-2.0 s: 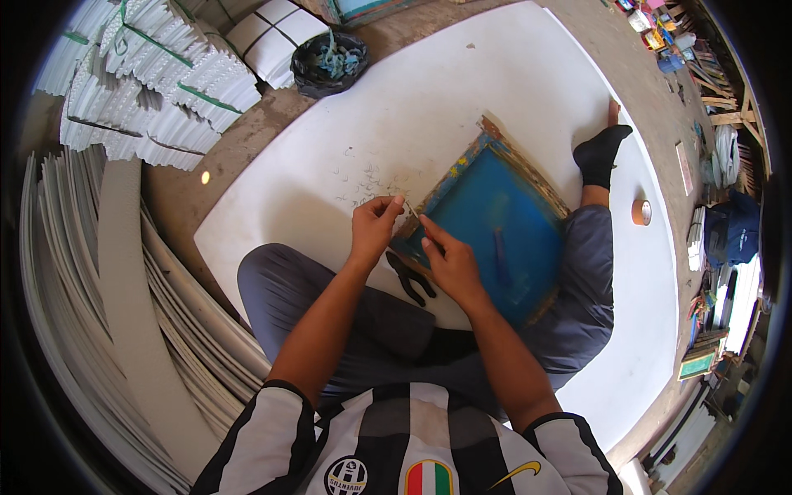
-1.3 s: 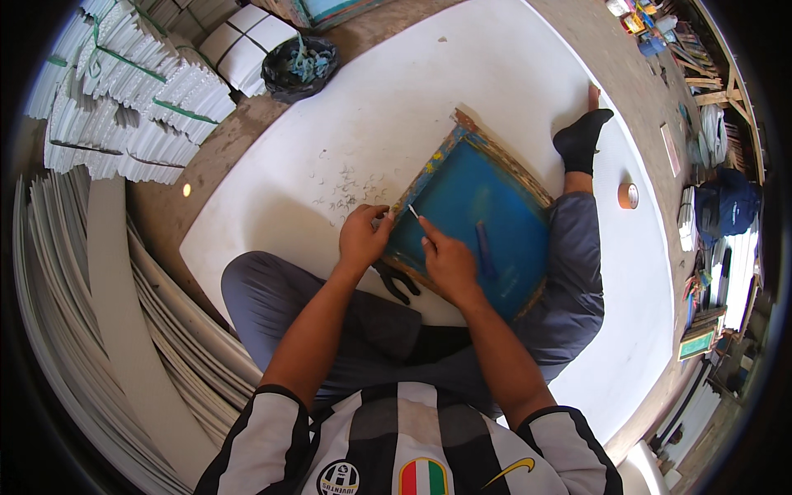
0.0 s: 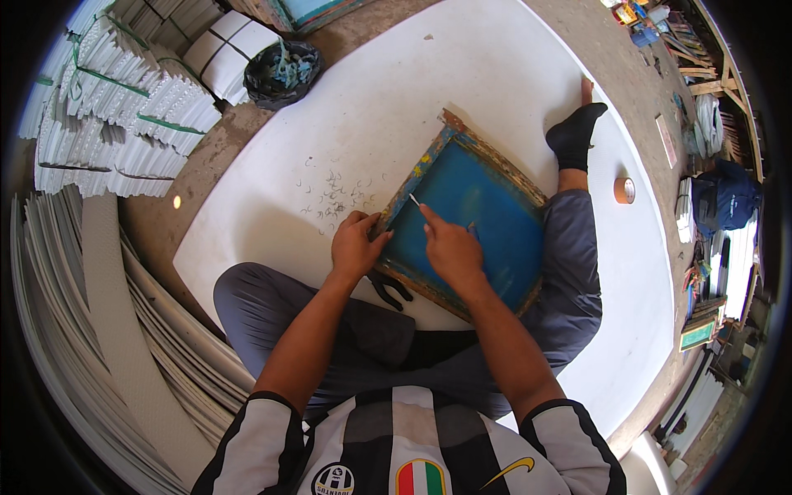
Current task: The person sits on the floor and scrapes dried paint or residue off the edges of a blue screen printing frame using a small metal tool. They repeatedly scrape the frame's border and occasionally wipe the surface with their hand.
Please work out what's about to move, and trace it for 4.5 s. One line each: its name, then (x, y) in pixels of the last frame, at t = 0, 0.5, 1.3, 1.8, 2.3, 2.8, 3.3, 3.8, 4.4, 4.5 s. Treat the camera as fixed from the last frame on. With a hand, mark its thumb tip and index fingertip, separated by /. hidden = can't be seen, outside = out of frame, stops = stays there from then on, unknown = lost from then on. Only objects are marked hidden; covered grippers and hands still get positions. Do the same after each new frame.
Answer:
right hand: (430, 230)/(426, 208) (422, 231)/(423, 206) (420, 220)/(420, 202) (432, 218)/(430, 197) (432, 217)/(429, 198) (435, 219)/(431, 200) (433, 218)/(429, 198) (435, 214)/(429, 193) (426, 213)/(428, 189) (426, 213)/(426, 191)

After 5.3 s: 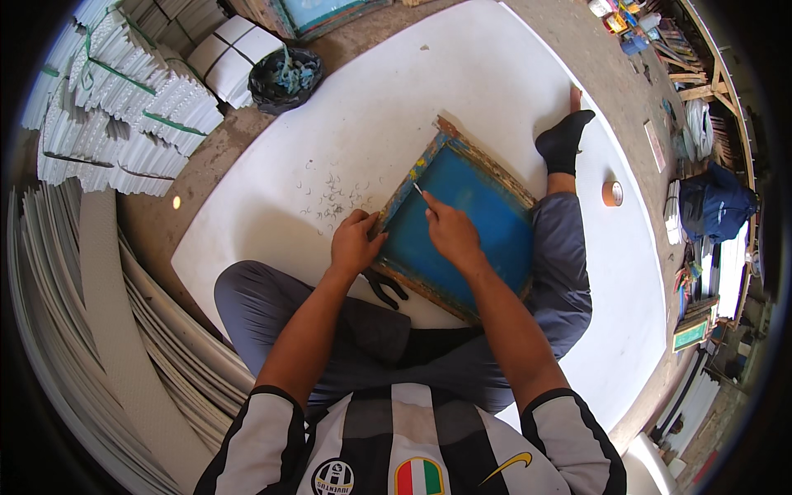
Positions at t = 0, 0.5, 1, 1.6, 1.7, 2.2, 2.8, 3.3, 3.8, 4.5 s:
small metal scraping tool: (421, 192) (416, 189) (419, 188) (425, 185) (423, 187) (421, 184) (424, 189) (430, 182) (430, 176) (423, 184)
right hand: (429, 213)/(426, 196) (426, 213)/(424, 192) (420, 209)/(422, 187) (434, 204)/(431, 185) (433, 205)/(429, 188) (433, 208)/(430, 188) (430, 205)/(429, 189) (438, 204)/(436, 185) (441, 201)/(437, 181) (436, 207)/(431, 188)

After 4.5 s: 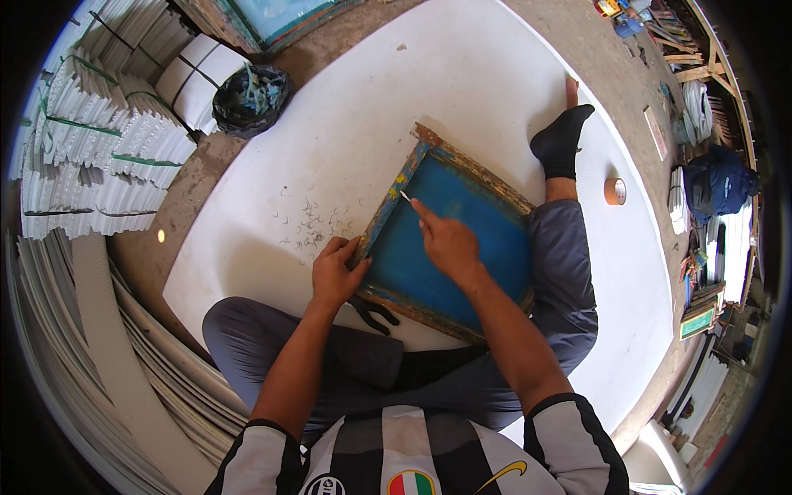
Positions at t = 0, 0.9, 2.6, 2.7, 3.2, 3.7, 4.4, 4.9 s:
small metal scraping tool: (408, 199) (406, 196) (413, 183) (414, 184) (412, 180) (421, 192) (407, 193) (421, 173)
right hand: (424, 223)/(418, 202) (421, 221)/(418, 198) (427, 215)/(421, 191) (428, 209)/(423, 184) (421, 204)/(417, 180) (428, 198)/(419, 188) (422, 214)/(415, 195) (434, 195)/(429, 175)

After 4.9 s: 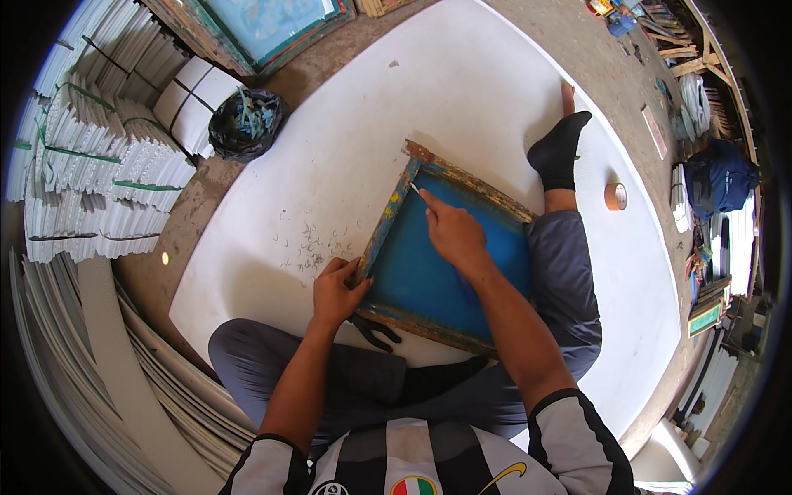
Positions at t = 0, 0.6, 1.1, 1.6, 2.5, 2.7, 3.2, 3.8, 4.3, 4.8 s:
right hand: (431, 212)/(425, 192) (429, 203)/(425, 184) (431, 204)/(425, 184) (432, 204)/(428, 181) (427, 201)/(420, 183) (429, 191)/(421, 167) (429, 210)/(418, 192) (429, 211)/(419, 187) stops

